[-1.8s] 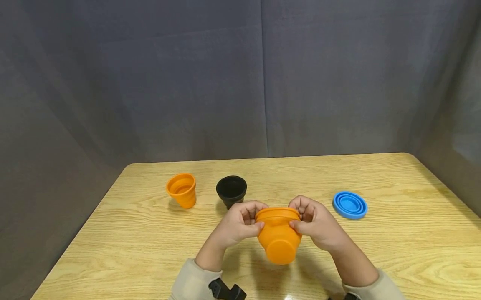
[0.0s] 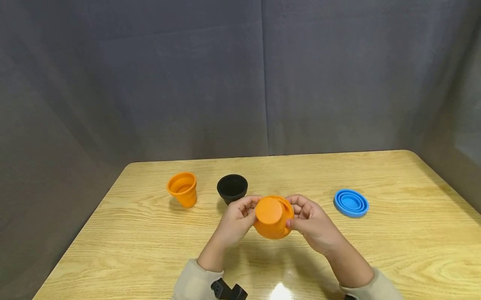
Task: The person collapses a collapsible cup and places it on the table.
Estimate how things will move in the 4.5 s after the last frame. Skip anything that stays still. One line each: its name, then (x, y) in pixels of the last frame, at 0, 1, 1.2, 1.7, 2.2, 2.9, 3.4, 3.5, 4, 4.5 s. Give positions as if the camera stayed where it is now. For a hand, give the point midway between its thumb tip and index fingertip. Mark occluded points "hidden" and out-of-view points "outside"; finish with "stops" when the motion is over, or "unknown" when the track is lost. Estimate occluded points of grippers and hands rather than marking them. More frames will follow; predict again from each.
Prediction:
left hand: (264, 203) (268, 205) (268, 204) (265, 205) (263, 202) (263, 206) (266, 208) (266, 208) (271, 206) (275, 202)
right hand: (281, 210) (288, 204) (287, 206) (288, 207) (288, 206) (289, 208) (290, 205) (289, 205) (282, 203) (283, 202)

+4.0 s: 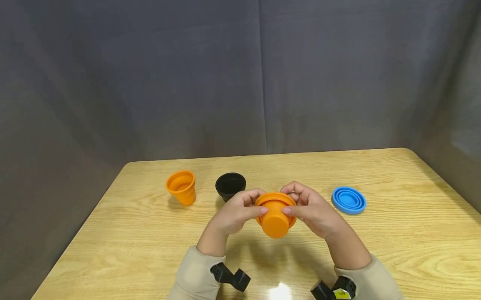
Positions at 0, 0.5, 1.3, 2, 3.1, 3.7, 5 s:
orange collapsible cup: (276, 214) (277, 210) (271, 203) (273, 207) (274, 208) (273, 210) (274, 214)
left hand: (269, 203) (273, 200) (266, 189) (269, 192) (267, 198) (266, 199) (265, 208)

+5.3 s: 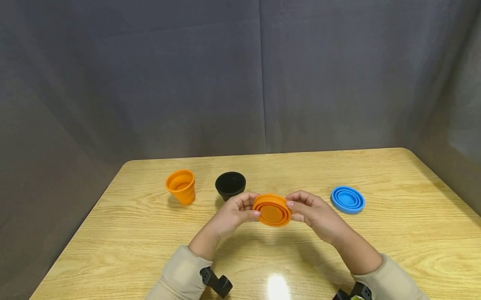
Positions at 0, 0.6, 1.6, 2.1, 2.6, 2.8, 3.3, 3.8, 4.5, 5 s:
orange collapsible cup: (272, 210) (273, 204) (274, 204) (272, 209) (275, 211) (275, 210) (281, 206) (289, 203) (301, 201) (304, 200)
left hand: (262, 204) (265, 199) (268, 198) (267, 202) (269, 204) (268, 204) (262, 201) (247, 196) (228, 190) (220, 187)
right hand: (283, 200) (283, 200) (284, 203) (279, 205) (278, 208) (279, 206) (284, 202) (291, 199) (301, 196) (304, 195)

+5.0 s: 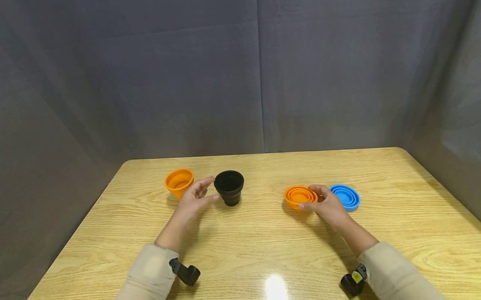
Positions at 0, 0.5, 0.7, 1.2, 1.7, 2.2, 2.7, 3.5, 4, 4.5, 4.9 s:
black collapsible cup: (229, 187) (229, 187) (229, 187) (229, 187) (232, 187) (231, 189) (238, 191) (259, 204) (265, 213) (268, 222) (267, 224)
left hand: (218, 185) (221, 185) (223, 186) (225, 185) (228, 186) (227, 186) (231, 188) (248, 196) (254, 199) (255, 206) (257, 209)
right hand: (301, 193) (301, 193) (301, 193) (302, 196) (302, 198) (305, 191) (294, 189) (276, 193) (274, 199) (277, 205) (279, 208)

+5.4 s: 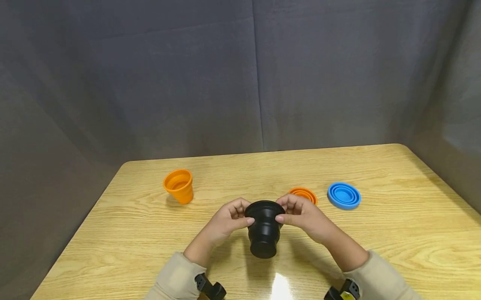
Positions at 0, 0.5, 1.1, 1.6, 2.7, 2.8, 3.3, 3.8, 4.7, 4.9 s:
black collapsible cup: (265, 227) (263, 230) (263, 225) (262, 211) (263, 212) (264, 212) (262, 211) (262, 210) (261, 214) (261, 217)
left hand: (256, 212) (254, 214) (254, 213) (256, 201) (255, 205) (255, 204) (254, 201) (252, 200) (250, 205) (250, 209)

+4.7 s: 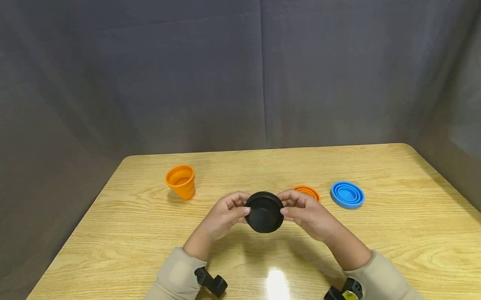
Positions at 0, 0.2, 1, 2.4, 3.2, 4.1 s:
black collapsible cup: (265, 212) (264, 215) (269, 222) (269, 218) (266, 214) (267, 209)
left hand: (253, 203) (253, 207) (262, 212) (262, 205) (260, 200) (259, 201)

